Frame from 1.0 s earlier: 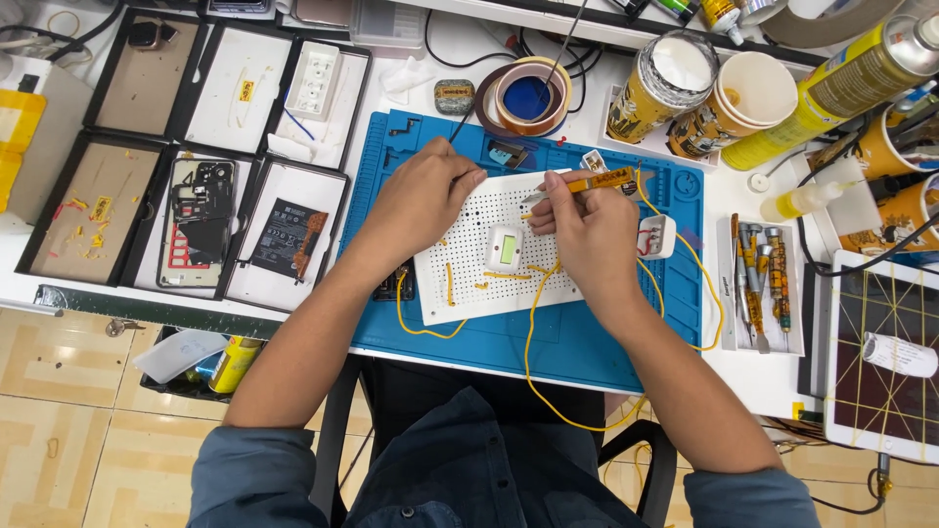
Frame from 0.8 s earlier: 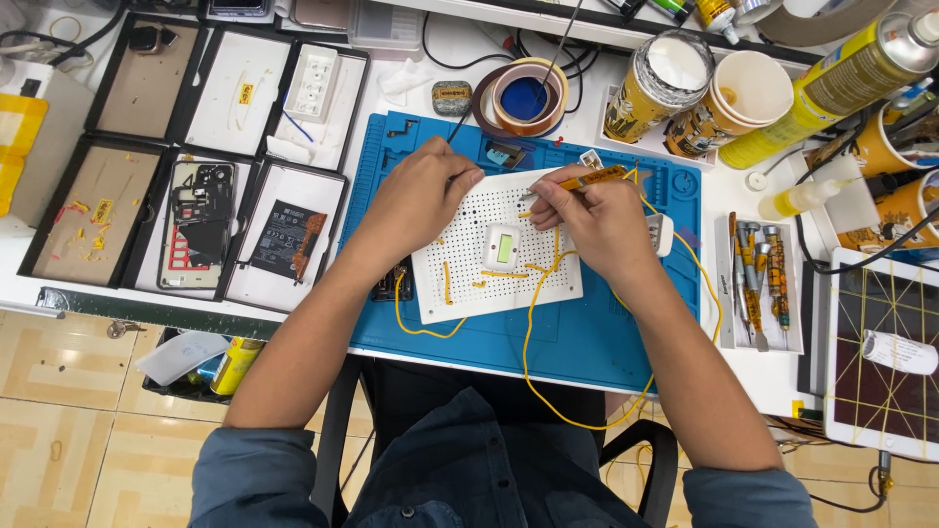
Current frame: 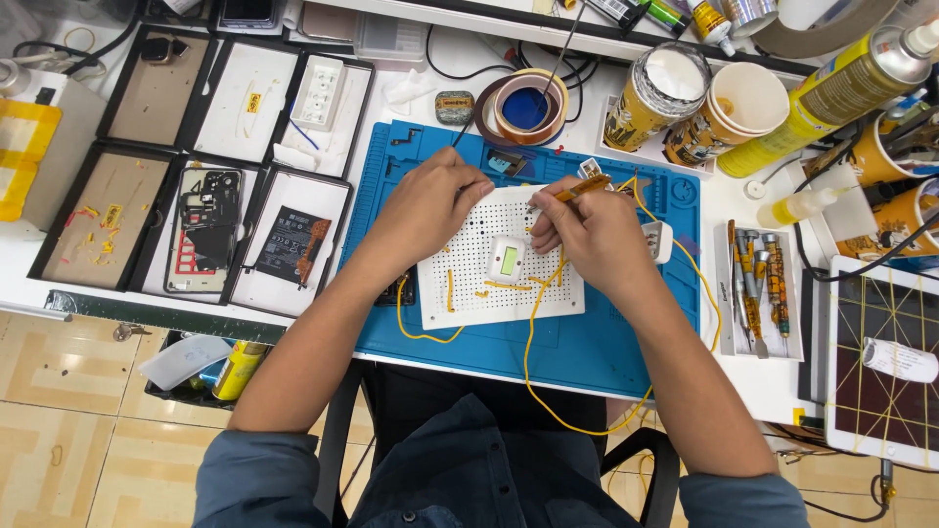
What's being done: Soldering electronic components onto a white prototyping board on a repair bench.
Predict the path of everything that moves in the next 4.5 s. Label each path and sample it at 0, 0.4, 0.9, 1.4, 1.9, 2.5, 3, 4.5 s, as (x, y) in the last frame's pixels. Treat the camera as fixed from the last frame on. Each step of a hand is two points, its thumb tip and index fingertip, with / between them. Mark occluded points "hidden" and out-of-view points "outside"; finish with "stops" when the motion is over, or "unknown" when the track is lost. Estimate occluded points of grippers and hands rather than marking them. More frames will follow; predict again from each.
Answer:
orange-handled precision tool: (577, 191) (561, 219) (575, 202) (570, 213) (575, 225) (578, 195) (579, 193) (588, 211)
right hand: (539, 194)/(535, 221) (537, 218)/(526, 224) (542, 208)/(531, 209) (552, 218)/(535, 217) (561, 227)/(533, 226) (543, 205)/(530, 222) (546, 208)/(530, 221) (552, 210)/(531, 214)

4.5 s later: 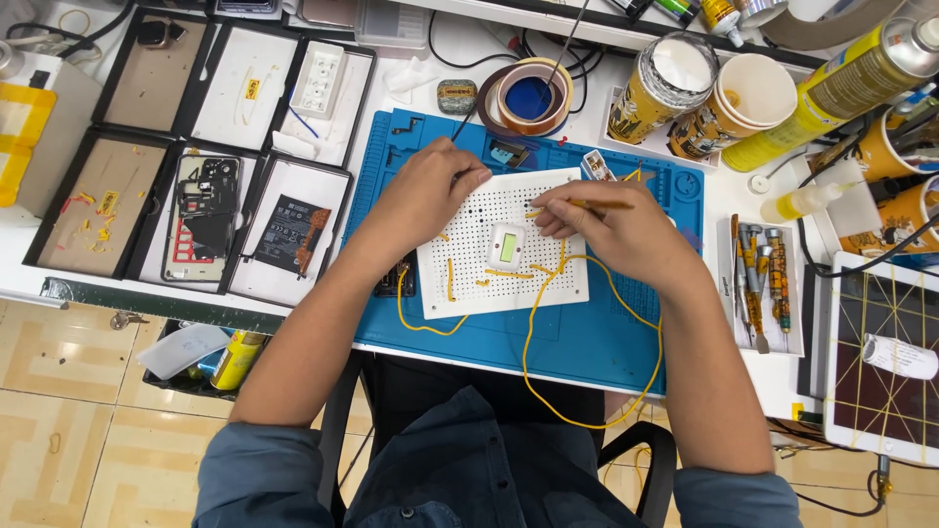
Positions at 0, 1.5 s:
orange-handled precision tool: (590, 204) (641, 156)
left hand: (482, 170)/(483, 173) (507, 196)/(507, 183)
right hand: (554, 203)/(533, 207) (609, 143)/(583, 157)

